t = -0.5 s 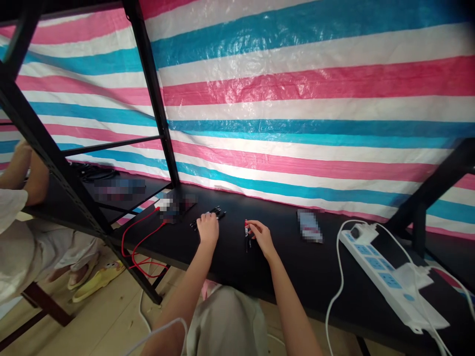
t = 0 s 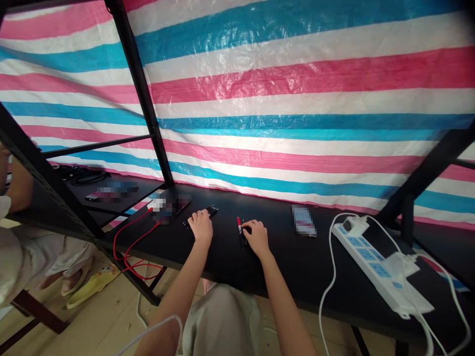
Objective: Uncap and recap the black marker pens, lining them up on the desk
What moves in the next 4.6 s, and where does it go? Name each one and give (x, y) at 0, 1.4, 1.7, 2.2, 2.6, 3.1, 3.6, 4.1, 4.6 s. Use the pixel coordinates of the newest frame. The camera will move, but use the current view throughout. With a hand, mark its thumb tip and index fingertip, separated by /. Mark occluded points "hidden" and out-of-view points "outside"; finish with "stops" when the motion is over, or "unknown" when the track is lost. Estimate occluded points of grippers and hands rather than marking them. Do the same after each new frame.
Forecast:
red pen: (240, 231) (233, 218) (241, 222) (240, 223) (240, 223) (240, 222) (239, 220) (218, 211) (208, 218)
black pen: (206, 216) (195, 220) stops
red pen's refill: (244, 234) (257, 219) (265, 215) (268, 217) (268, 216) (268, 217) (256, 214) hidden hidden
left hand: (208, 218)/(208, 215) (233, 221)/(232, 223) (237, 225)/(238, 225) (236, 225)/(239, 225) (237, 225)/(239, 225) (235, 224)/(239, 225) (234, 222)/(238, 220) (216, 216)/(219, 211) (207, 220)/(209, 218)
right hand: (245, 229)/(242, 228) (259, 217)/(256, 216) (265, 214)/(260, 214) (271, 214)/(266, 216) (269, 214)/(265, 216) (271, 214)/(267, 216) (252, 216)/(250, 213) (250, 218)/(244, 216) (247, 221)/(242, 221)

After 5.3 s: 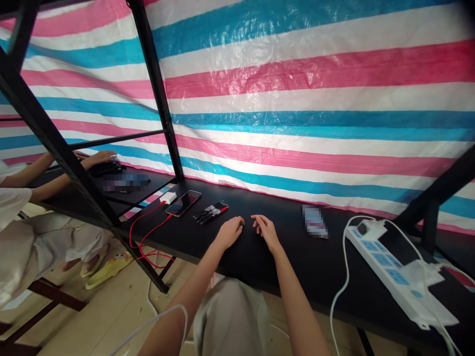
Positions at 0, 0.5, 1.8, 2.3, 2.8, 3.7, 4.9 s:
red pen: (215, 215) (215, 215) (236, 209) (259, 216) (246, 211) (259, 229) (256, 231)
red pen's refill: hidden hidden hidden hidden (278, 229) (261, 232) (260, 235)
left hand: (241, 227)/(245, 226) (239, 226)/(242, 225) (238, 210)/(236, 210) (258, 218)/(258, 216) (248, 212)/(247, 216) (259, 227)/(256, 230) (227, 217)/(225, 210)
right hand: (257, 217)/(252, 217) (257, 218)/(253, 215) (258, 216)/(259, 209) (277, 211)/(269, 210) (291, 217)/(278, 220) (265, 220)/(264, 214) (267, 221)/(263, 219)

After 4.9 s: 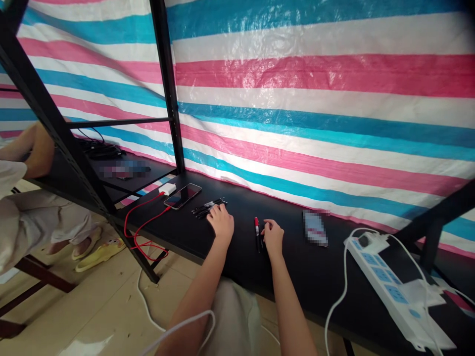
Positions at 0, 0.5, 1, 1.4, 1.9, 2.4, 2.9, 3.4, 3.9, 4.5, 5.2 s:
black pen: (212, 211) (222, 210) (235, 218) (254, 220) (243, 214) (249, 229) (252, 233) stops
black pen: hidden (217, 215) (217, 215) (217, 215) (217, 215) (217, 215) (217, 215) (217, 215) (217, 215) (229, 218) (254, 221)
thin pen refill: hidden hidden hidden hidden (284, 225) (267, 237) (262, 238) stops
left hand: (228, 215)/(226, 208) (225, 213)/(224, 210) (237, 215)/(235, 215) (255, 220)/(255, 217) (246, 213)/(245, 212) (251, 222)/(246, 227) (254, 226)/(249, 230) (254, 226)/(248, 231) (243, 212)/(241, 217) (229, 214)/(228, 212) (253, 221)/(253, 219)
right hand: (268, 224)/(264, 221) (270, 225)/(267, 225) (267, 224)/(263, 222) (271, 216)/(263, 216) (303, 227)/(296, 223) (273, 221)/(269, 223) (264, 226)/(264, 224) (266, 226)/(262, 224) (269, 225)/(264, 223) (269, 225)/(264, 222) (269, 217)/(265, 214)

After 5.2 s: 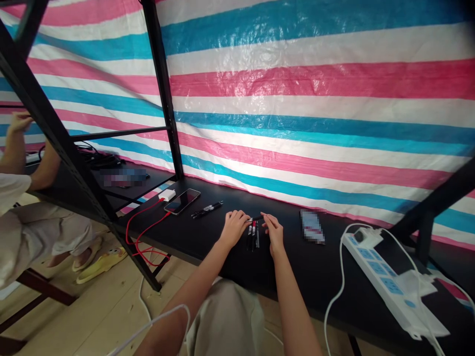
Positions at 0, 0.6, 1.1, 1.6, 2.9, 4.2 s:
black pen: (249, 220) (241, 216) (244, 231) stops
black pen: (208, 211) (208, 211) (208, 211) (208, 211) (210, 210) (243, 217)
thin pen refill: hidden (272, 234) (265, 233) (261, 236) stops
left hand: (250, 222)/(251, 220) (243, 217)/(241, 220) (246, 224)/(240, 229) (247, 227)/(243, 231) (212, 211)/(210, 209) (244, 219)/(245, 217)
right hand: (266, 217)/(262, 214) (280, 217)/(275, 219) (266, 221)/(265, 219) (265, 224)/(264, 220) (267, 225)/(263, 222) (288, 218)/(281, 216)

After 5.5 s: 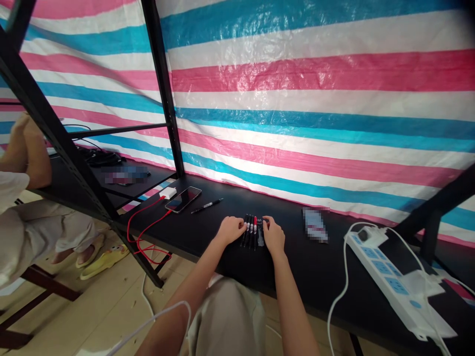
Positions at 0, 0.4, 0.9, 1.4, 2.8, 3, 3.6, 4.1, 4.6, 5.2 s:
black pen: (207, 206) (207, 206) (207, 206) (221, 211) (237, 215) (239, 220) (241, 229) stops
thin pen refill: hidden hidden hidden hidden (276, 233) (273, 230) (266, 234) stops
left hand: (247, 224)/(241, 231) (247, 224)/(243, 226) (219, 212)/(217, 203) (219, 211)/(221, 211) (240, 217)/(236, 222) (241, 220)/(236, 227) (244, 222)/(240, 225) (240, 217)/(237, 222) (235, 216)/(233, 221) (241, 226)/(237, 225)
right hand: (265, 222)/(264, 219) (265, 222)/(263, 219) (268, 223)/(265, 220) (267, 222)/(264, 219) (283, 216)/(277, 219) (276, 218)/(273, 221) (268, 222)/(265, 219) (272, 222)/(272, 217) (276, 223)/(274, 220) (265, 225)/(269, 223)

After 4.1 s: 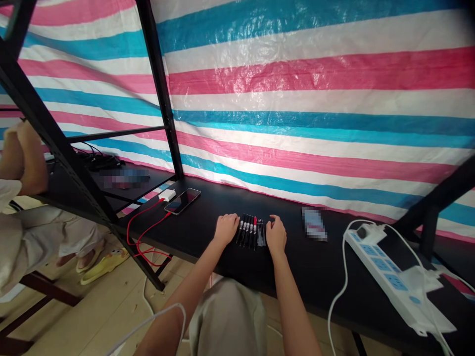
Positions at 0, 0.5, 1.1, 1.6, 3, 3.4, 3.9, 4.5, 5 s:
black pen: (240, 229) (240, 229) (241, 229) (239, 218) (245, 220) (241, 210) (226, 212) (215, 214) (215, 214)
thin pen refill: (263, 235) (263, 235) (263, 235) (263, 235) (263, 235) (263, 235) (266, 235) (269, 227) (271, 227)
thin pen refill: (264, 235) (264, 235) (264, 233) (270, 226) (273, 217) (259, 195) hidden hidden hidden
left hand: (239, 218)/(237, 222) (234, 216)/(232, 221) (240, 226)/(236, 226) (239, 218)/(236, 222) (245, 222)/(245, 222) (237, 213)/(238, 213) (228, 211)/(226, 212) (244, 222)/(240, 220) (239, 223)/(238, 222)
right hand: (272, 222)/(271, 217) (275, 223)/(273, 220) (265, 225)/(268, 223) (271, 227)/(272, 227) (276, 215)/(270, 216) (269, 220)/(267, 221) (266, 227)/(268, 229) (271, 227)/(273, 228) (272, 228)/(274, 229)

